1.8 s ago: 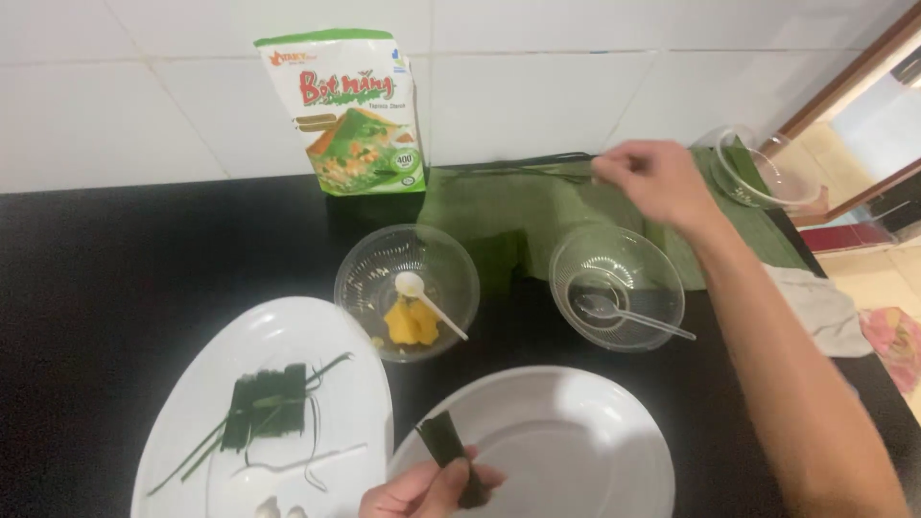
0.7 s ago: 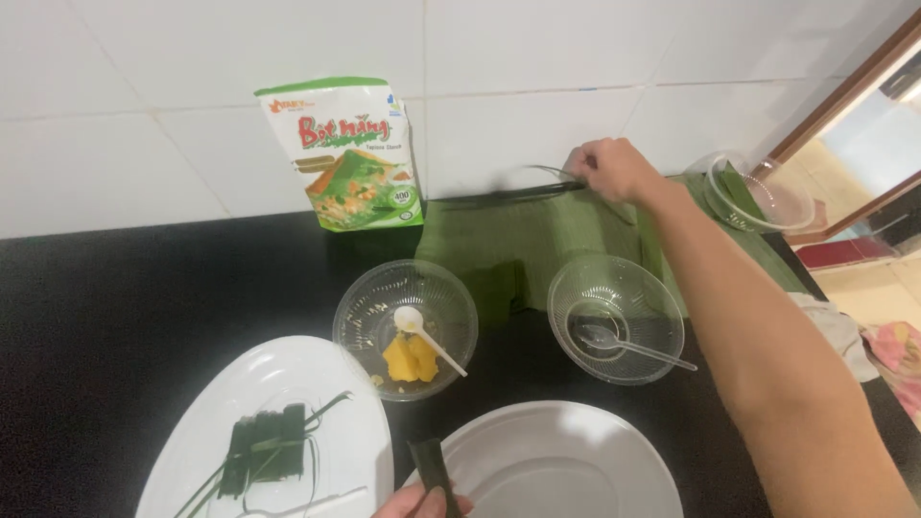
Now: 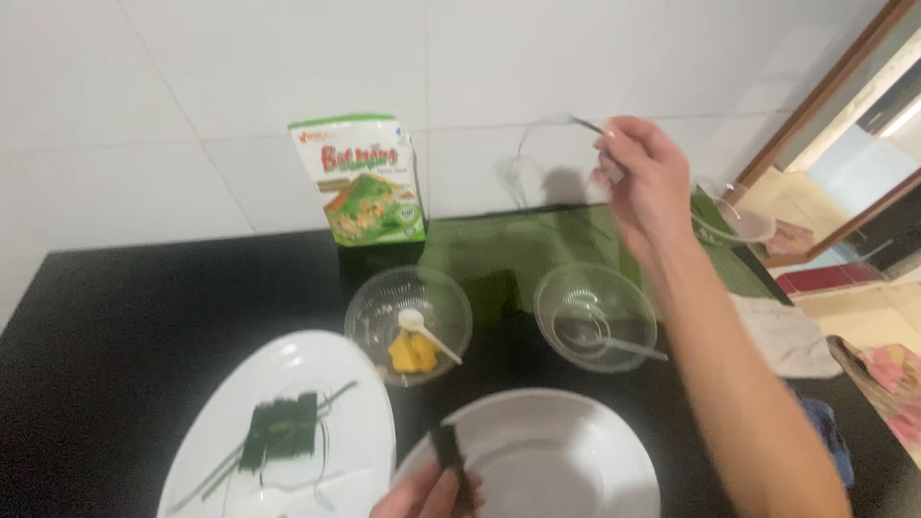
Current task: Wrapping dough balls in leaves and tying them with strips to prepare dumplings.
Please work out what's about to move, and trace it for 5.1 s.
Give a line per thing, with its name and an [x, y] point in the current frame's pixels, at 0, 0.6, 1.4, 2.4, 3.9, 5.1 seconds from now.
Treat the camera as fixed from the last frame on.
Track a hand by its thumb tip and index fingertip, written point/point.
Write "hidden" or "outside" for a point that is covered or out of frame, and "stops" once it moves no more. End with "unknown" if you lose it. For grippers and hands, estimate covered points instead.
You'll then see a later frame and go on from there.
folded green leaf parcel: [452, 463] [534, 449] [528, 495] outside outside outside
thin green leaf tying strip: [554, 121] [559, 455] [536, 501] outside outside outside
left hand: [484, 463]/[490, 411] [531, 462]/[548, 451] [518, 508]/[545, 494] outside outside outside
right hand: [583, 151]/[584, 150] [630, 484]/[641, 460] [653, 492]/[615, 475] outside outside outside

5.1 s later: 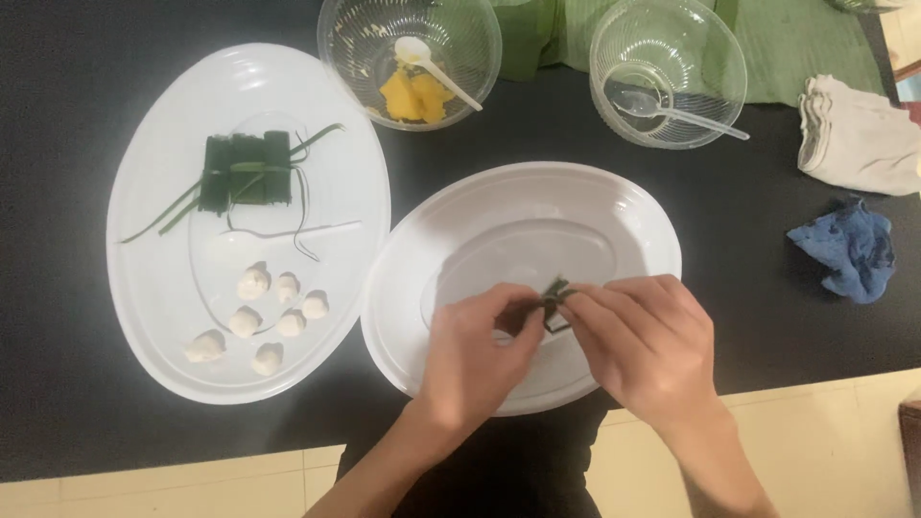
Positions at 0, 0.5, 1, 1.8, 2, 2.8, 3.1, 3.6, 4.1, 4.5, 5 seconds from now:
folded green leaf parcel: [538, 305] [527, 281] [525, 314] [525, 312] [513, 305] [479, 288] [491, 284] [492, 294] [392, 324] [298, 264] [264, 170]
thin green leaf tying strip: [551, 307] [546, 296] [548, 290] [503, 291] [503, 298] [469, 293] [477, 286] [494, 299] [401, 319] [308, 257] [292, 178]
left hand: [538, 314]/[542, 305] [515, 291]/[519, 284] [538, 296]/[552, 288] [509, 281]/[532, 296] [494, 269]/[516, 280] [432, 223]/[464, 239] [421, 217]/[462, 224] [395, 236]/[439, 241] [189, 287]/[275, 299] [119, 270]/[190, 261] [155, 146]/[191, 164]
right hand: [566, 308]/[571, 298] [581, 287]/[599, 329] [554, 284]/[554, 282] [513, 299]/[518, 305] [509, 335]/[510, 326] [481, 394]/[481, 377] [498, 389]/[493, 384] [573, 361]/[563, 386] [399, 335]/[397, 325] [274, 244]/[294, 237] [269, 158]/[314, 187]

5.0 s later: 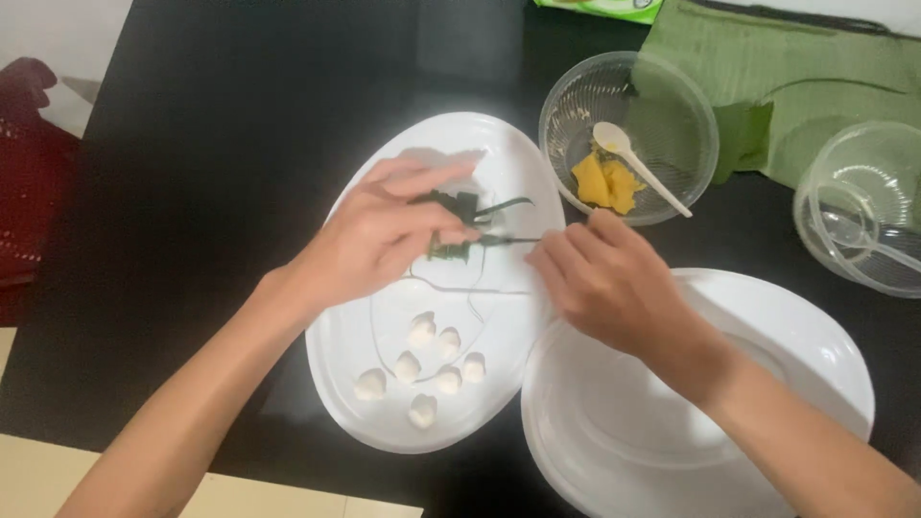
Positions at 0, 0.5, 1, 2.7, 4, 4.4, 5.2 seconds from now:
folded green leaf parcel: [472, 230] [471, 218] [483, 233] [498, 231] stops
thin green leaf tying strip: [492, 240] [476, 219] [493, 237] [514, 232] stops
rectangular banana leaf piece: [740, 138] [740, 138] [740, 138] [767, 137] [810, 361] [800, 382] [899, 274]
clear plastic spoon: [881, 249] [881, 249] [881, 249] [881, 249] [904, 238] outside outside
left hand: [442, 219]/[464, 238] [406, 152]/[419, 195] [469, 213]/[459, 237] unknown
right hand: [530, 243]/[558, 276] [511, 235]/[550, 264] [545, 253]/[548, 259] [773, 145]/[795, 125] outside outside outside

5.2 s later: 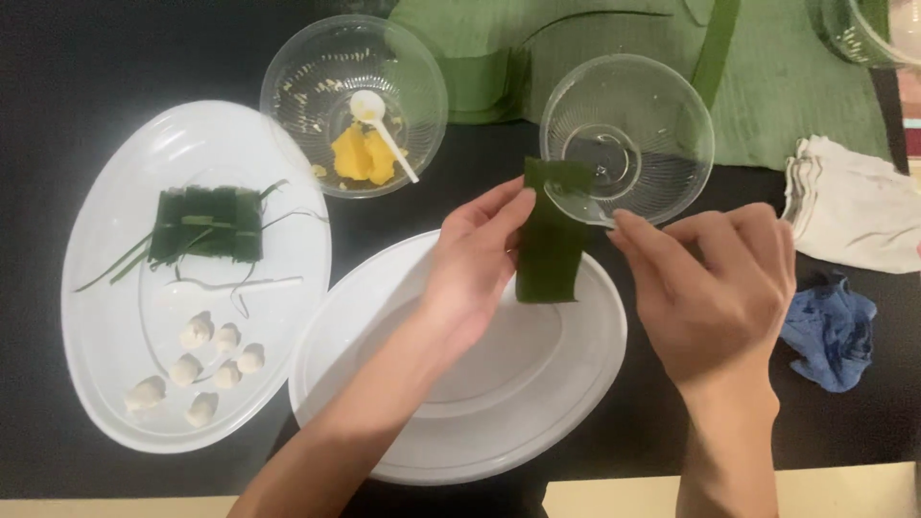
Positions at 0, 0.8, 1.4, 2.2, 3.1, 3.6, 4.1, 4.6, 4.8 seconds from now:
rectangular banana leaf piece: [553, 232] [470, 363] [470, 391] [499, 390] [478, 373] [471, 376] [386, 439] outside outside
clear plastic spoon: [604, 220] [629, 198] stops
left hand: [529, 197]/[545, 180] [443, 320]/[463, 319] [441, 337]/[461, 341] [486, 409]/[503, 353] [467, 399]/[481, 342] [465, 408]/[477, 342] [367, 475]/[389, 401] outside outside
right hand: [621, 213]/[619, 217] [479, 421]/[460, 321] [483, 482]/[448, 366] [535, 487]/[470, 348] [515, 489]/[457, 369] [515, 493]/[456, 377] [396, 310]/[388, 275] [128, 383]/[136, 372] [148, 389]/[156, 376]

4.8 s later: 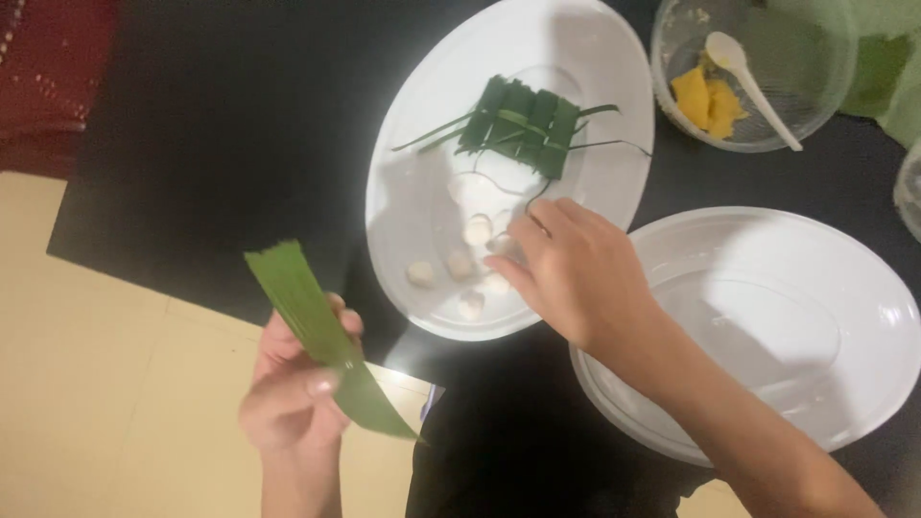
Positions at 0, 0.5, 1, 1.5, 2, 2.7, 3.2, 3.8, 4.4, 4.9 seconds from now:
rectangular banana leaf piece: [325, 342] [388, 292] [420, 287] [510, 293] [691, 323] [717, 338] [716, 328] [711, 344] stops
small white dough ball: [505, 223] [512, 221] [609, 226] [698, 321] outside outside outside outside [798, 312] [638, 326]
left hand: [334, 379]/[328, 305] [381, 330]/[380, 256] [417, 305]/[409, 239] [525, 301]/[532, 242] [764, 315]/[768, 280] [788, 340]/[775, 286] [788, 330]/[780, 278] [798, 351]/[765, 280] [864, 309]/[844, 292] [655, 321]/[667, 324]
right hand: [494, 254]/[522, 244] [501, 241]/[505, 235] [616, 203]/[599, 222] [725, 303]/[684, 326] outside outside outside outside [890, 330]/[910, 316] [668, 344]/[655, 305]

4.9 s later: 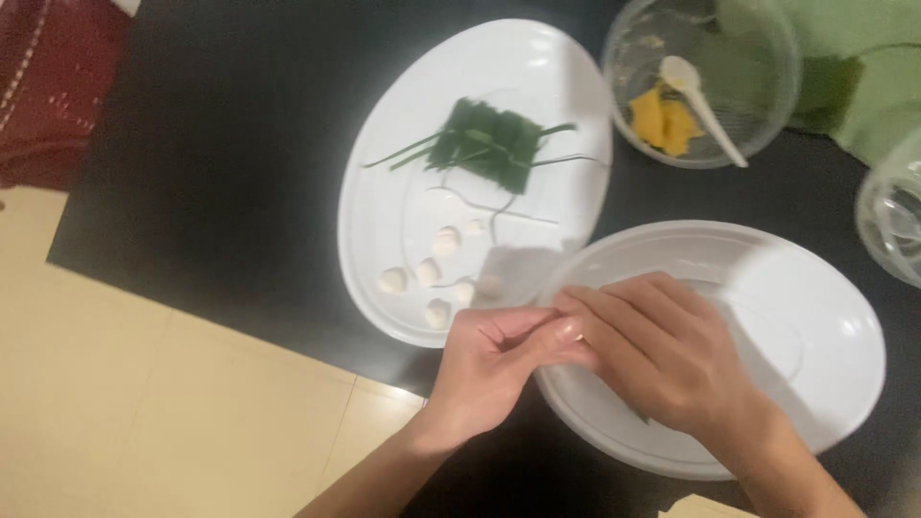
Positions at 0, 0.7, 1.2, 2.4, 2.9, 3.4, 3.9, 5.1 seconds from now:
rectangular banana leaf piece: [673, 367] [673, 367] [673, 367] [673, 367] [673, 367] [673, 367] [673, 367] [730, 386]
small white dough ball: [578, 335] [398, 290] [426, 266] [628, 334] [658, 336] [678, 331] [695, 352] [806, 375]
left hand: [574, 328]/[592, 332] [394, 278]/[419, 292] [421, 256]/[446, 263] [627, 333]/[638, 331] [639, 336]/[636, 332] [641, 320]/[654, 321] [683, 358]/[681, 369] [768, 379]/[789, 367]
right hand: [577, 348]/[569, 313] [473, 258]/[470, 232] [467, 259]/[474, 239] [635, 342]/[629, 318] [673, 351]/[682, 335] [717, 359]/[703, 329] [733, 382]/[731, 355] [801, 379]/[823, 364]

